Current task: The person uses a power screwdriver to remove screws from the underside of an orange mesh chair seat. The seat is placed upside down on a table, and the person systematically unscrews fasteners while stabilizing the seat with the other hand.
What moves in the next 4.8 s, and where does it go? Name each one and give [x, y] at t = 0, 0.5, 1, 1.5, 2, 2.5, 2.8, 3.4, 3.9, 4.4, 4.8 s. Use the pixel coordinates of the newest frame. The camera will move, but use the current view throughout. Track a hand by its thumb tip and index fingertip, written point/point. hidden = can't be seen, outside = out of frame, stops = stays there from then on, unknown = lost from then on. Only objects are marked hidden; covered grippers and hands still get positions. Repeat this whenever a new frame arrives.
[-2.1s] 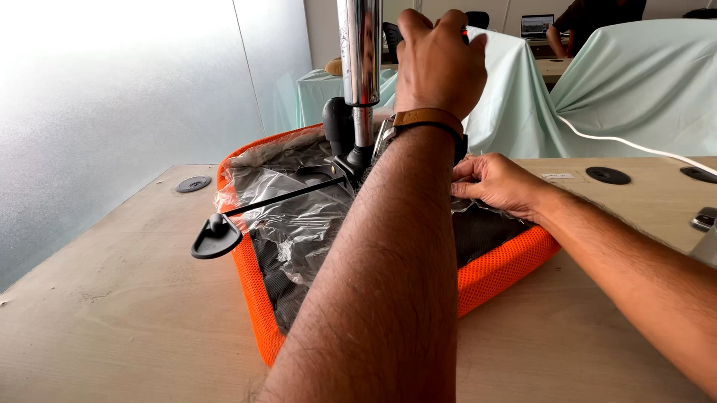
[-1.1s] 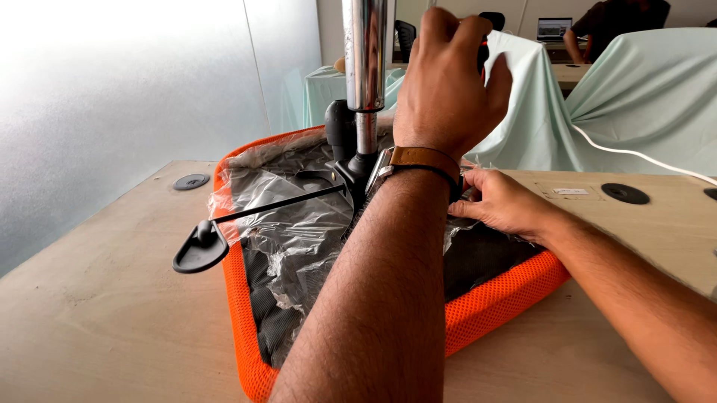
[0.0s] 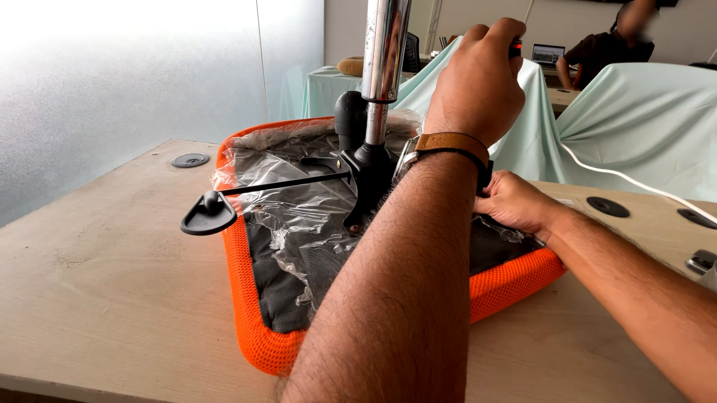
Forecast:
black and orange screwdriver: [514, 49] [522, 53] [533, 56] hidden hidden hidden hidden hidden hidden [505, 53] hidden
left hand: [512, 60]/[517, 32] [538, 62]/[524, 32] [544, 65]/[534, 38] [526, 63]/[523, 33] [519, 59]/[512, 31] [511, 69]/[510, 33] [530, 72]/[511, 43] [510, 68]/[516, 37] [490, 63]/[493, 30] [507, 63]/[502, 36] [518, 62]/[504, 40]
right hand: [457, 203]/[452, 204] [456, 213]/[451, 209] [457, 215]/[449, 206] [458, 218]/[450, 205] [457, 218]/[452, 214] [459, 216]/[452, 212] [454, 220]/[455, 198] [454, 215]/[451, 192] [455, 221]/[455, 208] [458, 221]/[460, 216] [453, 218]/[453, 195]

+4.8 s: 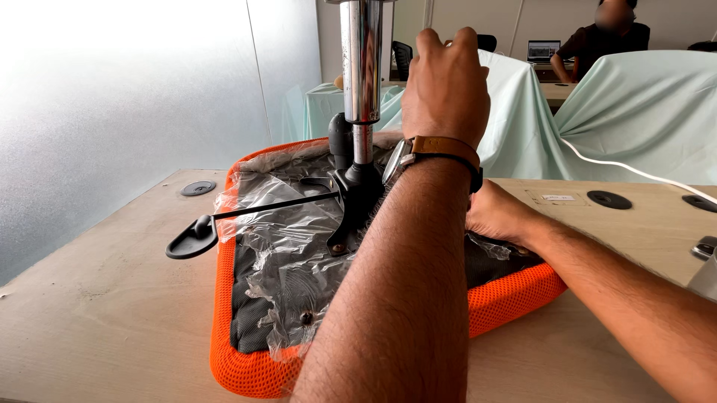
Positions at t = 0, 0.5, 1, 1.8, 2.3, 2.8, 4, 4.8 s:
left hand: [477, 70]/[463, 51] [472, 70]/[466, 46] [461, 73]/[466, 48] [475, 76]/[456, 55] [472, 77]/[463, 52] [478, 77]/[469, 49] [461, 81]/[462, 52] [468, 89]/[466, 57]
right hand: [439, 220]/[438, 197] [445, 222]/[446, 218] [445, 220]/[443, 216] [441, 224]/[440, 217] [440, 222]/[437, 205] [444, 220]/[441, 211] [443, 223]/[439, 206] [445, 223]/[448, 206]

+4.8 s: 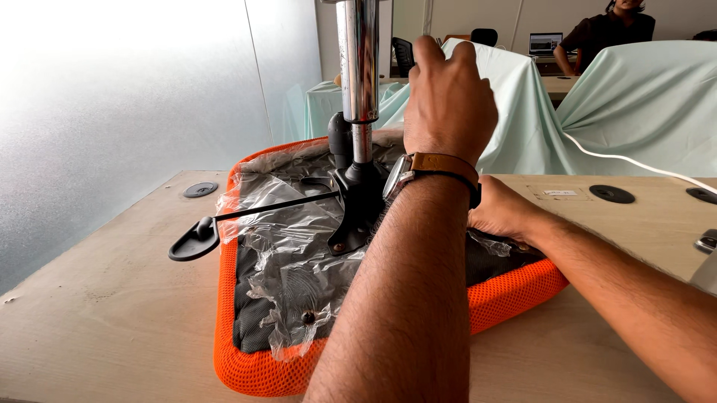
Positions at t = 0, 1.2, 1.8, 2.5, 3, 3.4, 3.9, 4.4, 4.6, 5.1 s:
left hand: [463, 87]/[461, 54] [463, 91]/[459, 54] [479, 79]/[477, 47] [472, 82]/[469, 60] [475, 78]/[474, 56] [475, 77]/[474, 61] [491, 74]/[481, 54] [488, 73]/[478, 49] [480, 83]/[475, 61] [476, 84]/[476, 65]

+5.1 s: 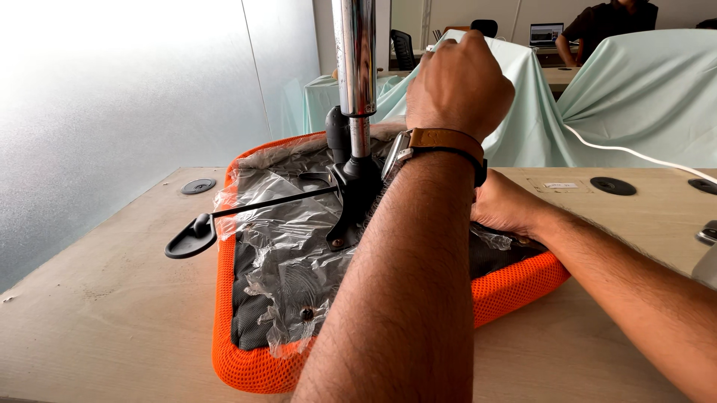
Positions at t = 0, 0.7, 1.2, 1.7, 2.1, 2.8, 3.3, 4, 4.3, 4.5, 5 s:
left hand: [472, 75]/[472, 56] [492, 68]/[474, 48] [489, 68]/[476, 49] [476, 70]/[469, 52] [476, 63]/[471, 39] [482, 80]/[481, 49] [478, 81]/[476, 54] [476, 77]/[471, 51] [483, 77]/[483, 52] [481, 77]/[474, 48] [479, 76]/[475, 50]
right hand: [440, 215]/[436, 190] [439, 214]/[435, 181] [440, 211]/[438, 177] [441, 213]/[437, 186] [440, 212]/[439, 182] [439, 215]/[436, 191] [441, 215]/[439, 192] [443, 216]/[442, 208] [442, 216]/[441, 208] [443, 218]/[442, 204] [443, 217]/[441, 202]

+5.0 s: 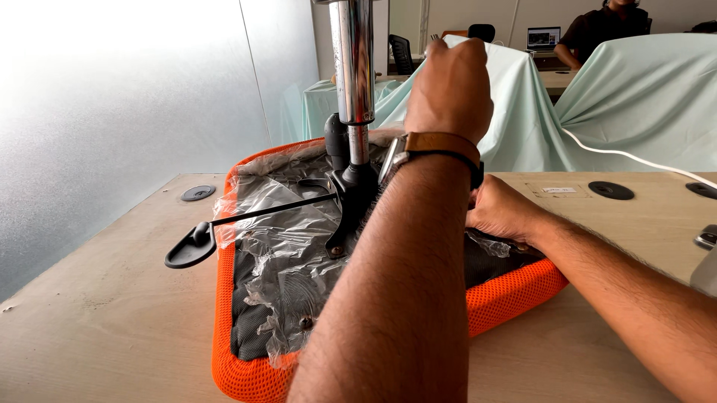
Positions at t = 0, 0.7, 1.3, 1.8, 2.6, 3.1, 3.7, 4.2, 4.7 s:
black and orange screwdriver: [483, 69] [482, 68] [465, 67] [465, 67] [466, 66] [475, 69] [486, 74] [490, 84] [528, 80]
left hand: [476, 82]/[472, 56] [483, 81]/[477, 57] [477, 89]/[462, 50] [462, 85]/[446, 54] [468, 89]/[461, 50] [478, 100]/[475, 46] [469, 114]/[485, 38] [499, 104]/[490, 43] [547, 91]/[526, 57]
right hand: [442, 222]/[440, 207] [458, 213]/[447, 203] [453, 219]/[444, 210] [459, 219]/[448, 208] [446, 213]/[445, 209] [447, 216]/[453, 205] [449, 221]/[448, 207] [514, 246]/[505, 234] [536, 223]/[532, 213]

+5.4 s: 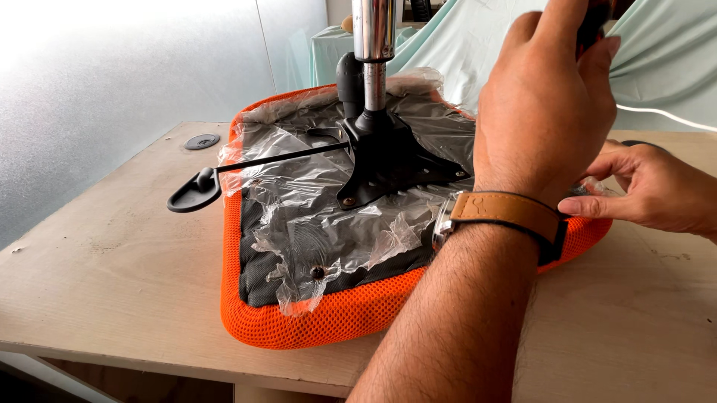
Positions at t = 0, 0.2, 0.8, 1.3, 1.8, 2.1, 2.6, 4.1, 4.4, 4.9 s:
black and orange screwdriver: [592, 27] [589, 25] [595, 21] [591, 14] [626, 8] hidden hidden [640, 13] hidden hidden
left hand: [609, 44]/[591, 9] [608, 30]/[589, 6] [610, 42]/outside [610, 34]/outside [627, 41]/outside [630, 24]/outside [646, 38]/outside [667, 19]/outside outside outside

